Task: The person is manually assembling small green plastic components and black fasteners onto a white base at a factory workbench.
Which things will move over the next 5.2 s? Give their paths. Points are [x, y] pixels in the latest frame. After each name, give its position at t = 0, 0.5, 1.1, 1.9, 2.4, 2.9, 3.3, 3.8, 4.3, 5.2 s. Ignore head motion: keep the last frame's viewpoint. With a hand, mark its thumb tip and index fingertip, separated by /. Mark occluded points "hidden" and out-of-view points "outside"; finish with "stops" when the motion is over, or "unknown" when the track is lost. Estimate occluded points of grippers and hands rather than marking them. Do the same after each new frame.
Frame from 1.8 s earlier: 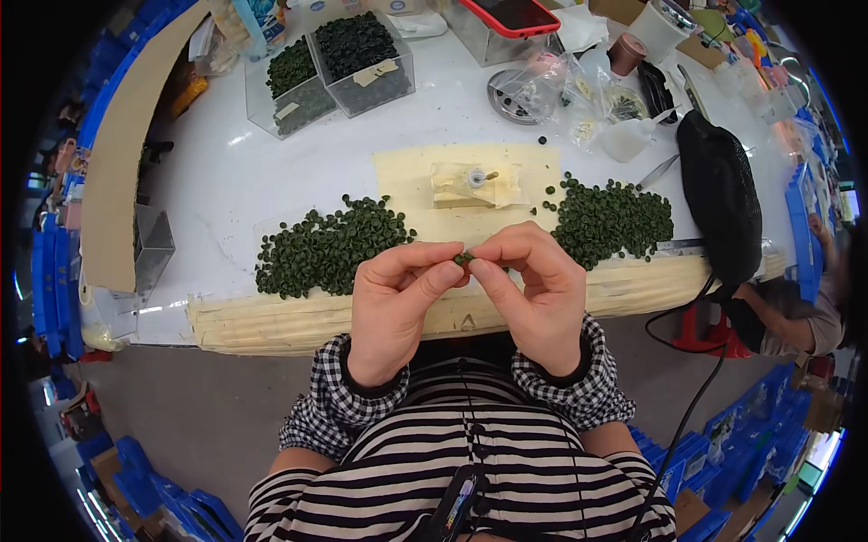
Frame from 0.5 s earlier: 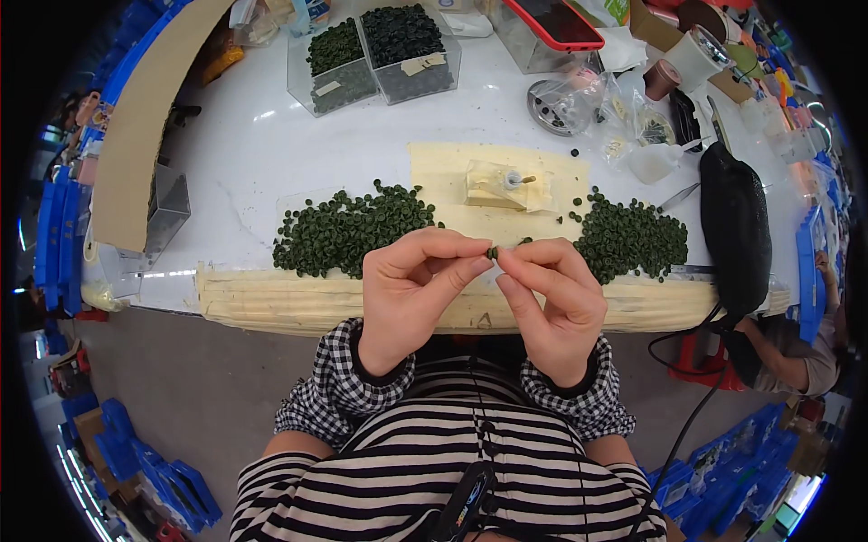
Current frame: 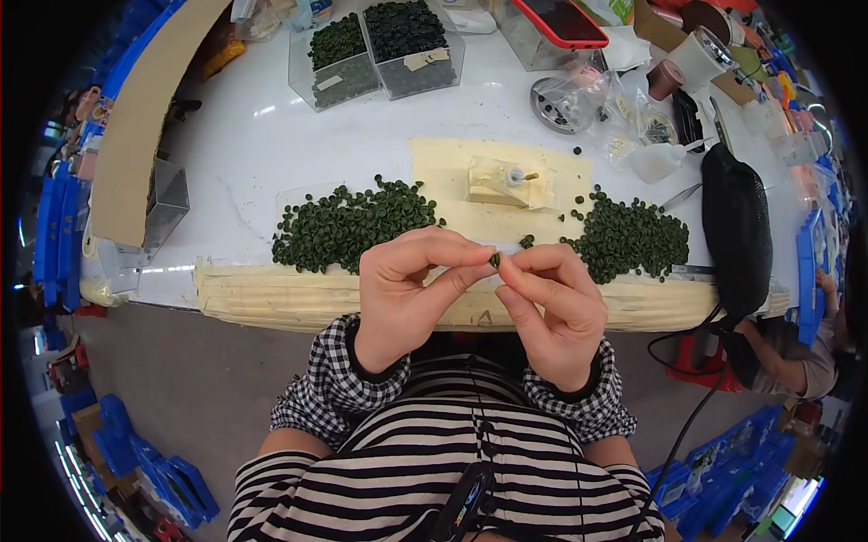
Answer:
right hand: [501, 290]/[496, 261] [499, 288]/[496, 260] [500, 291]/[496, 264] [504, 291]/[504, 262] [506, 286]/[505, 259] [505, 285]/[504, 257] [505, 284]/[501, 255] [504, 285]/[501, 255] [505, 285]/[506, 253] [583, 257]/[586, 231]

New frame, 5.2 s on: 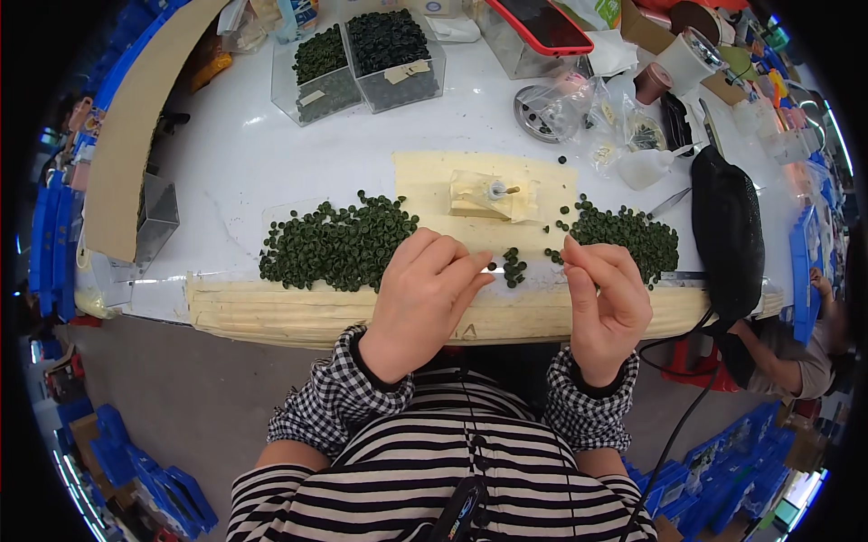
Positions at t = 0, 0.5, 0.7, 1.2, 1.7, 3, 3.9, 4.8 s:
thin wooden applicator stick: [510, 190] [510, 190] [510, 190] [510, 190] [504, 191] [490, 246] [501, 177] [501, 177]
small green plastic disc: hidden hidden hidden hidden [447, 247] [461, 262] [450, 255] [460, 264]
left hand: [476, 275]/[481, 259] [456, 271]/[458, 258] [474, 280]/[479, 260] [452, 269]/[458, 251] [425, 251]/[448, 229] [441, 259]/[465, 248] [431, 261]/[449, 239] [450, 271]/[463, 249]
right hand: [568, 268]/[571, 243] [560, 235]/[563, 229] [547, 248]/[553, 245] [528, 230]/[537, 219] [518, 199]/[523, 187] [497, 237]/[498, 230] [588, 219]/[593, 215] [499, 266]/[507, 256]

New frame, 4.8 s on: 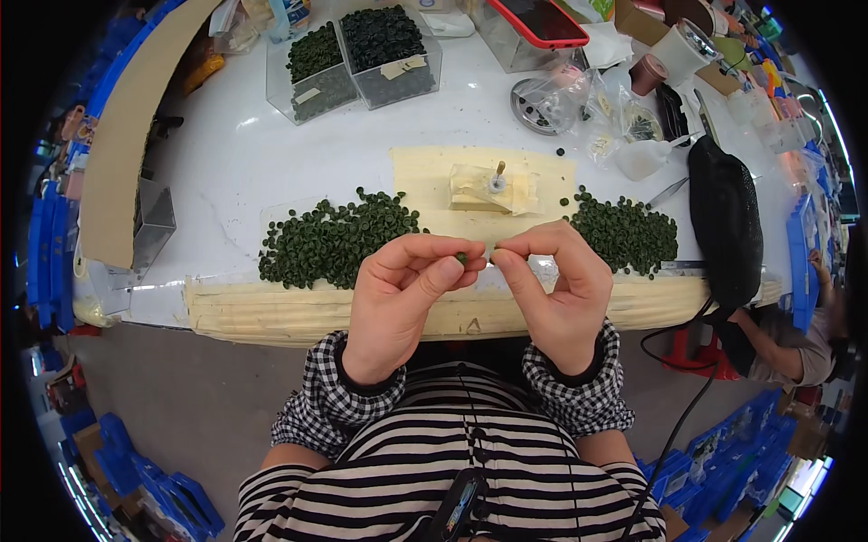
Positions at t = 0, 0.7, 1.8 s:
right hand: [500, 259]/[508, 248] [491, 266]/[494, 256] [487, 279]/[484, 257]

